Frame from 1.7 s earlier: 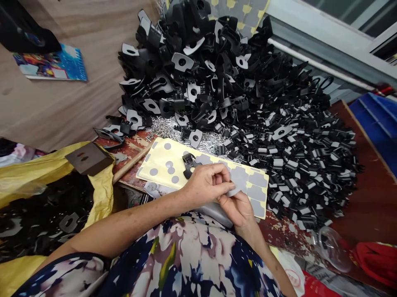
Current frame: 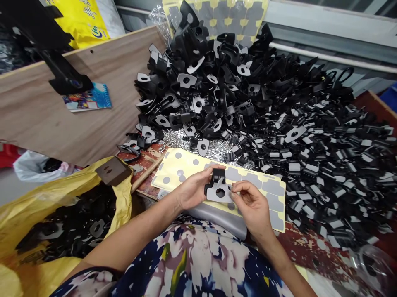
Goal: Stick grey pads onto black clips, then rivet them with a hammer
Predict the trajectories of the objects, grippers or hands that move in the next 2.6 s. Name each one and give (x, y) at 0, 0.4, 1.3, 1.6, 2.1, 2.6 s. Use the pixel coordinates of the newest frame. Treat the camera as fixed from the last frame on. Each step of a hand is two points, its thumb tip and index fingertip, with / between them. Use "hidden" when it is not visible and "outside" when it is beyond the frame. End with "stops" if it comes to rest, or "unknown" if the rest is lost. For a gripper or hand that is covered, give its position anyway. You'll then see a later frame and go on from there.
black plastic clip: (217, 185) (219, 184) (213, 181) (213, 179) (210, 180) (211, 185)
left hand: (215, 169)/(223, 169) (216, 168)/(227, 171) (220, 185)/(214, 171) (219, 183)/(213, 169) (220, 183)/(211, 169) (221, 188)/(214, 172)
right hand: (232, 192)/(235, 193) (230, 191)/(233, 191) (224, 193)/(221, 184) (226, 188)/(221, 180) (235, 183)/(233, 173) (223, 189)/(224, 192)

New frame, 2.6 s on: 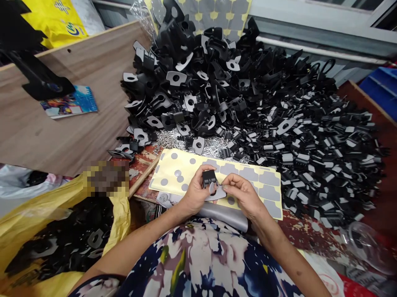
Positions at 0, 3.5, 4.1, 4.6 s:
black plastic clip: hidden hidden (255, 125) (200, 164)
left hand: (221, 185)/(212, 170) (216, 186)/(228, 178) (216, 171)/(221, 163) (207, 163)/(202, 150)

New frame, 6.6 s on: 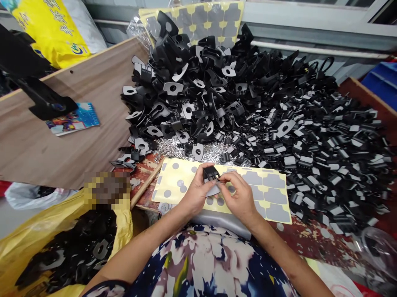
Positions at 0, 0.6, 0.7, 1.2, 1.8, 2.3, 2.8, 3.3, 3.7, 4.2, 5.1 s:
black plastic clip: (212, 180) (208, 179) (211, 179) (215, 184) (209, 163) hidden hidden hidden hidden hidden hidden
grey adhesive pad: (213, 190) (212, 189) (213, 188) (215, 194) (205, 169) hidden hidden hidden hidden hidden hidden
black plastic clip: hidden hidden hidden hidden hidden (242, 102) (227, 133) (206, 174) (207, 172) (217, 180) (215, 178)
grey adhesive pad: (232, 175) (232, 175) (232, 175) (232, 175) (232, 175) (232, 175) (232, 175) (224, 175) (231, 196) (218, 186) (215, 185)
left hand: (218, 181)/(212, 166) (217, 180)/(209, 166) (216, 179)/(210, 166) (221, 185)/(219, 180) (212, 161)/(213, 155) (225, 175)/(224, 175) (225, 175)/(221, 167) (211, 174)/(204, 165) (212, 172)/(206, 160) (212, 166)/(220, 165) (210, 165)/(216, 164)
right hand: (222, 184)/(219, 184) (220, 182)/(216, 177) (222, 181)/(217, 177) (224, 191)/(221, 191) (223, 197)/(216, 180) (245, 107)/(242, 100) unknown

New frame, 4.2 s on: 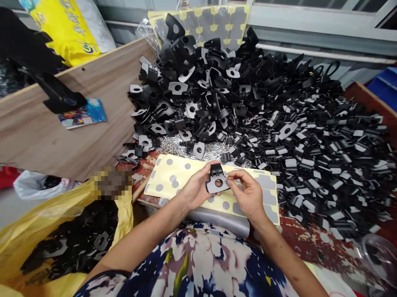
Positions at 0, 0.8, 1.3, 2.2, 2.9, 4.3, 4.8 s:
yellow backing sheet of grey pads: (212, 186) (212, 186) (212, 186) (212, 186) (212, 186) (191, 180) (187, 178)
black plastic clip: (216, 177) (214, 176) (214, 176) (215, 193) hidden hidden hidden
grey adhesive pad: (218, 184) (215, 183) (214, 185) (213, 202) hidden hidden hidden
black plastic clip: hidden hidden hidden hidden (249, 119) (226, 173) (221, 176)
grey adhesive pad: (254, 204) (254, 204) (254, 204) (254, 204) (254, 204) (218, 199) (238, 192)
left hand: (212, 164)/(220, 163) (210, 163)/(217, 163) (220, 177)/(215, 163) (218, 194)/(223, 177) (218, 166)/(218, 161) (234, 178)/(232, 166) (231, 170)/(231, 165)
right hand: (229, 180)/(229, 176) (227, 179)/(226, 176) (226, 181)/(224, 177) (229, 185)/(224, 182) (250, 122)/(245, 120) (231, 210)/(224, 208) (252, 193)/(252, 190)

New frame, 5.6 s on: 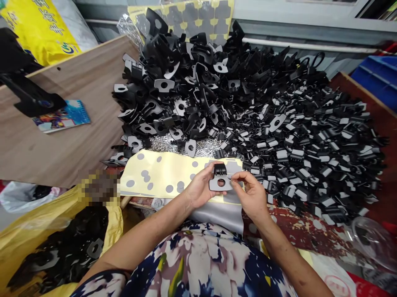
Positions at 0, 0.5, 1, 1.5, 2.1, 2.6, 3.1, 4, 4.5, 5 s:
black plastic clip: (220, 177) (220, 178) (209, 177) (210, 190) (190, 45) stops
grey adhesive pad: (221, 183) (220, 184) (213, 187) (210, 196) (190, 44) stops
black plastic clip: hidden hidden hidden hidden hidden (268, 103) (199, 164) (213, 173) stops
left hand: (215, 163)/(223, 164) (219, 169)/(222, 164) (223, 178)/(211, 168) (218, 190)/(223, 170) (209, 162)/(211, 163) (217, 170)/(217, 169) (204, 164)/(201, 160) (206, 159)/(215, 160) (205, 159)/(215, 161) (218, 171)/(212, 161)
right hand: (233, 181)/(233, 180) (234, 182)/(232, 181) (225, 184)/(230, 172) (226, 177)/(222, 178) (236, 101)/(239, 95) (258, 110)/(264, 92) (232, 183)/(226, 178) (226, 178)/(226, 175) (225, 178)/(224, 174) (222, 180)/(219, 174)

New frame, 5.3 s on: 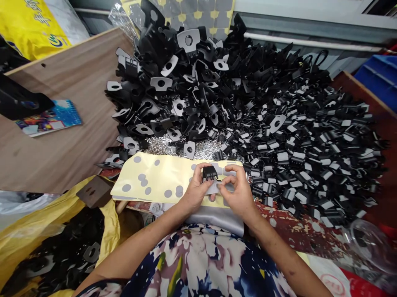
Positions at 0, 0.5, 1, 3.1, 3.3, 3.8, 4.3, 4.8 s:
black plastic clip: hidden hidden hidden hidden (245, 95) (226, 162) (232, 176) (231, 177)
grey adhesive pad: (249, 173) (249, 173) (249, 173) (249, 173) (249, 173) (249, 173) (233, 199) (257, 189)
right hand: (221, 184)/(225, 171) (216, 185)/(211, 175) (216, 179)/(213, 175) (232, 105)/(234, 98) (246, 104)/(245, 103) (242, 184)/(233, 178) (228, 207)/(223, 211) (250, 187)/(252, 183)

